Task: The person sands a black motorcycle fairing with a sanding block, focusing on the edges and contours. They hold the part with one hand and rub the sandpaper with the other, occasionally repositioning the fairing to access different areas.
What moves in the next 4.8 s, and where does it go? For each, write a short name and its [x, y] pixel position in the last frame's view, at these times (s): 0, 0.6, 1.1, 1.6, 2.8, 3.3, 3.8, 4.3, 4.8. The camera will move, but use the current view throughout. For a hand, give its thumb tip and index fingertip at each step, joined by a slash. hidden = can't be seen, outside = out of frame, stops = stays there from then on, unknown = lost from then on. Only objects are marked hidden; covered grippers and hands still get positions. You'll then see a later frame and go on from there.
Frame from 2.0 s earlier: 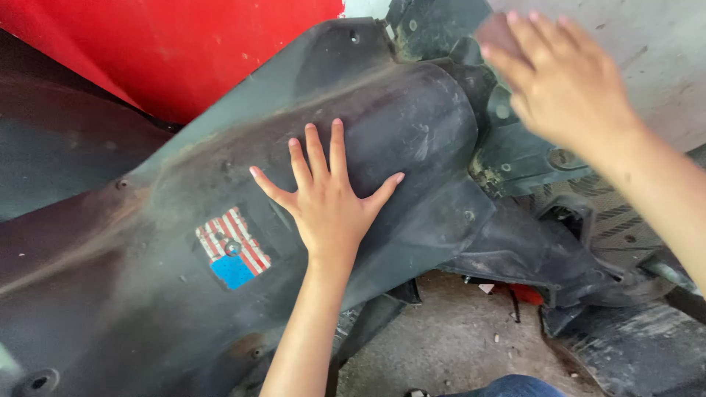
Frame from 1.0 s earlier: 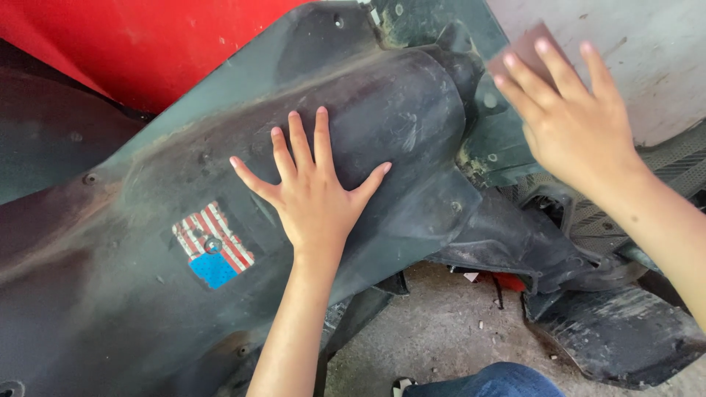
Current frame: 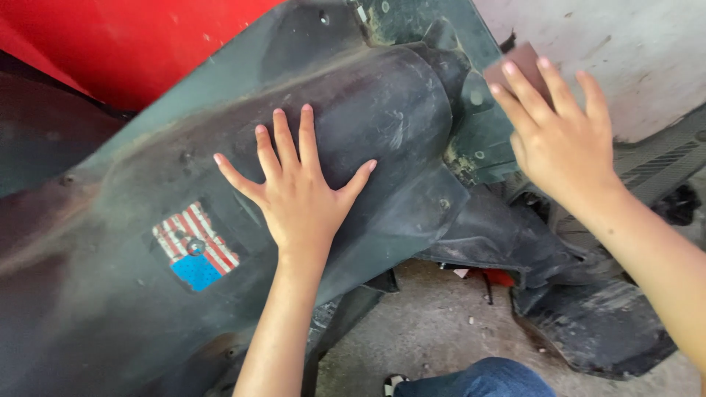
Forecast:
reddish-brown sandpaper: [516, 73] [521, 89] [534, 86] [533, 98] [526, 106] [502, 134] [512, 127] [517, 126] [497, 136]
right hand: [521, 129]/[499, 90] [512, 151]/[499, 106] [487, 135]/[493, 99] [488, 151]/[500, 107] [481, 158]/[478, 124] [477, 183]/[471, 151] [492, 169]/[477, 141] [489, 158]/[486, 129] [481, 171]/[469, 144]

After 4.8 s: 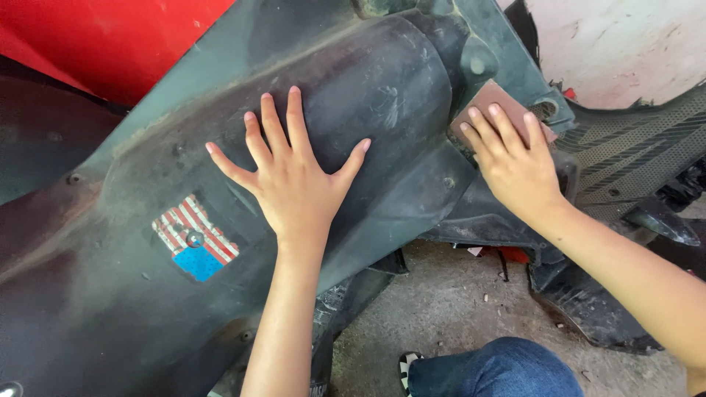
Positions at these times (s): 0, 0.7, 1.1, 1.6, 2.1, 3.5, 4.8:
reddish-brown sandpaper: [499, 116] [532, 61] [519, 55] [543, 39] [530, 42] [500, 0] [399, 25]
black fairing with flag sticker: [237, 201] [231, 200] [230, 201] [232, 199] [242, 184] [236, 184] [227, 189]
left hand: [363, 138]/[287, 89] [359, 134]/[282, 87] [360, 136]/[283, 87] [362, 133]/[288, 85] [365, 129]/[300, 77] [361, 128]/[297, 77] [355, 128]/[291, 79]
right hand: [483, 153]/[470, 125] [499, 120]/[494, 79] [481, 115]/[478, 79] [497, 98]/[504, 54] [487, 100]/[500, 32] [510, 27]/outside [328, 70]/[368, 18]

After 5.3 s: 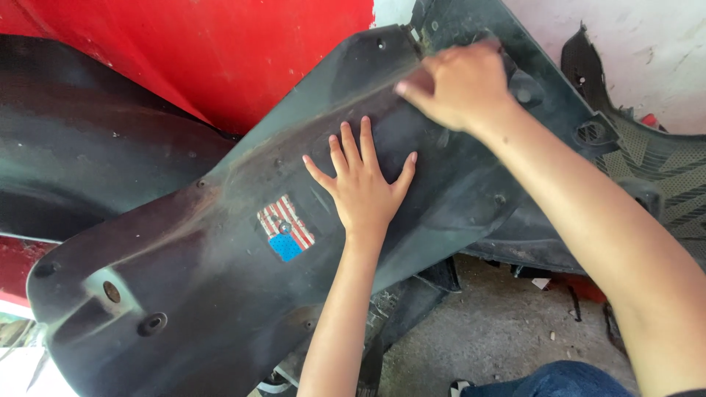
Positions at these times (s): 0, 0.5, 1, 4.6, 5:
reddish-brown sandpaper: [425, 75] [417, 82] [407, 106] [482, 142] [492, 133]
black fairing with flag sticker: [307, 203] [307, 206] [309, 206] [351, 171] [320, 161]
right hand: [400, 91]/[437, 70] [422, 80]/[429, 66] [392, 131]/[409, 80] [457, 157]/[466, 153] [462, 148]/[471, 141]

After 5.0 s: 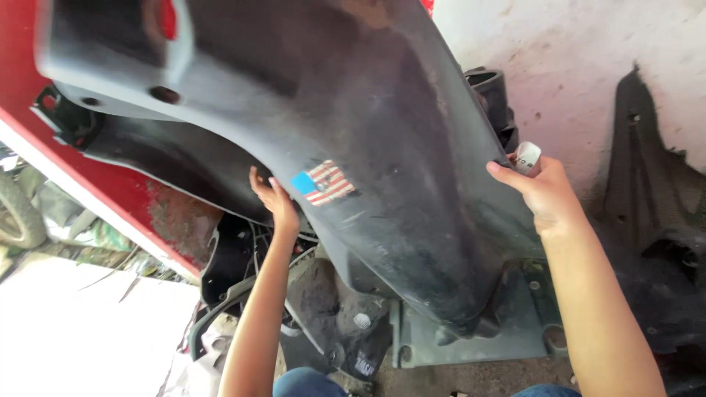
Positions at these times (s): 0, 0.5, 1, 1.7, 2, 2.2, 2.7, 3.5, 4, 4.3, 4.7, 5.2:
reddish-brown sandpaper: [526, 159] [472, 128] [470, 143] [494, 173] [503, 211] [527, 197] [447, 203] [449, 206] [433, 192] [439, 202] [433, 201] [447, 210]
black fairing with flag sticker: [364, 160] [359, 147] [367, 171] [355, 183] [352, 184] [358, 192] [367, 206] [367, 202] [365, 202] stops
left hand: [272, 174]/[246, 166] [377, 190]/[326, 138] [395, 199]/[358, 152] [390, 211]/[371, 165] [387, 207]/[370, 165] [383, 201]/[367, 161] [379, 191]/[348, 156] stops
right hand: [494, 168]/[506, 163] [442, 131]/[446, 127] [449, 146]/[463, 157] [514, 158]/[504, 151] [530, 197]/[521, 195] [545, 206]/[538, 196] [442, 231]/[425, 213] [445, 243]/[428, 215] [440, 203]/[431, 190] [427, 222]/[426, 210] [423, 205]/[425, 204] [455, 237]/[433, 221]

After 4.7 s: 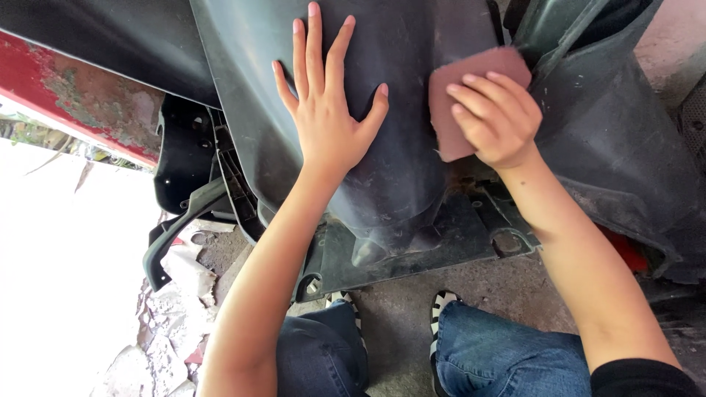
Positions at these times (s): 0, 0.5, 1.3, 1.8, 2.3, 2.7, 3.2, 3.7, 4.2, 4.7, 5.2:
reddish-brown sandpaper: [474, 99] [491, 111] [491, 116] [500, 103] [503, 94] [501, 101] [493, 115] [487, 139] [486, 139] [491, 124] [500, 121]
black fairing with flag sticker: [362, 108] [362, 109] [365, 105] [366, 107] [376, 113] stops
left hand: [383, 88]/[346, 22] [385, 86]/[348, 20] [384, 83]/[350, 15] [388, 81]/[356, 16] [391, 82]/[352, 24] [394, 82]/[358, 22] stops
right hand: [458, 106]/[461, 104] [496, 151]/[468, 129] [477, 169]/[462, 136] [495, 149]/[471, 127] [486, 139]/[472, 113] [484, 147]/[472, 115] [476, 156]/[469, 127] [474, 177]/[465, 150] [472, 172]/[470, 149] [474, 156]/[471, 135] [471, 156]/[465, 124]

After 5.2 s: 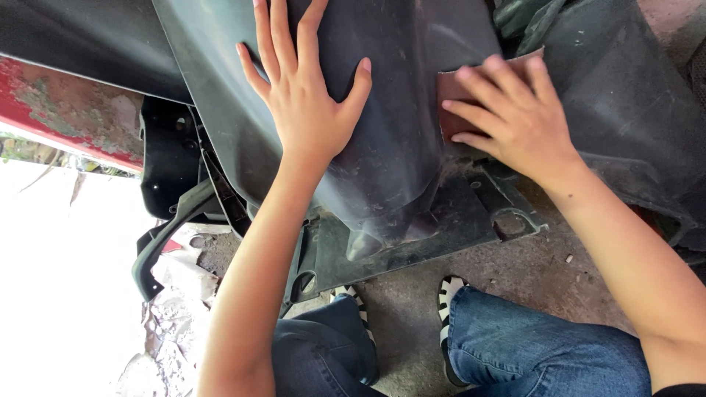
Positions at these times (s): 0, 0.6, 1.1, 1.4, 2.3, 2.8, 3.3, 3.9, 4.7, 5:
reddish-brown sandpaper: [485, 95] [492, 106] [532, 112] [484, 164] [463, 213] [475, 196] [459, 201] [455, 189] [469, 205] [478, 188]
black fairing with flag sticker: [349, 99] [347, 93] [337, 92] [335, 101] [350, 115] hidden hidden [334, 119] [334, 111] [336, 105]
right hand: [459, 135]/[448, 102] [483, 148]/[463, 116] [544, 130]/[509, 104] [492, 174]/[477, 152] [454, 243]/[453, 207] [467, 229]/[469, 200] [448, 238]/[456, 200] [449, 200]/[450, 203] [481, 221]/[472, 211] [475, 203]/[484, 189]

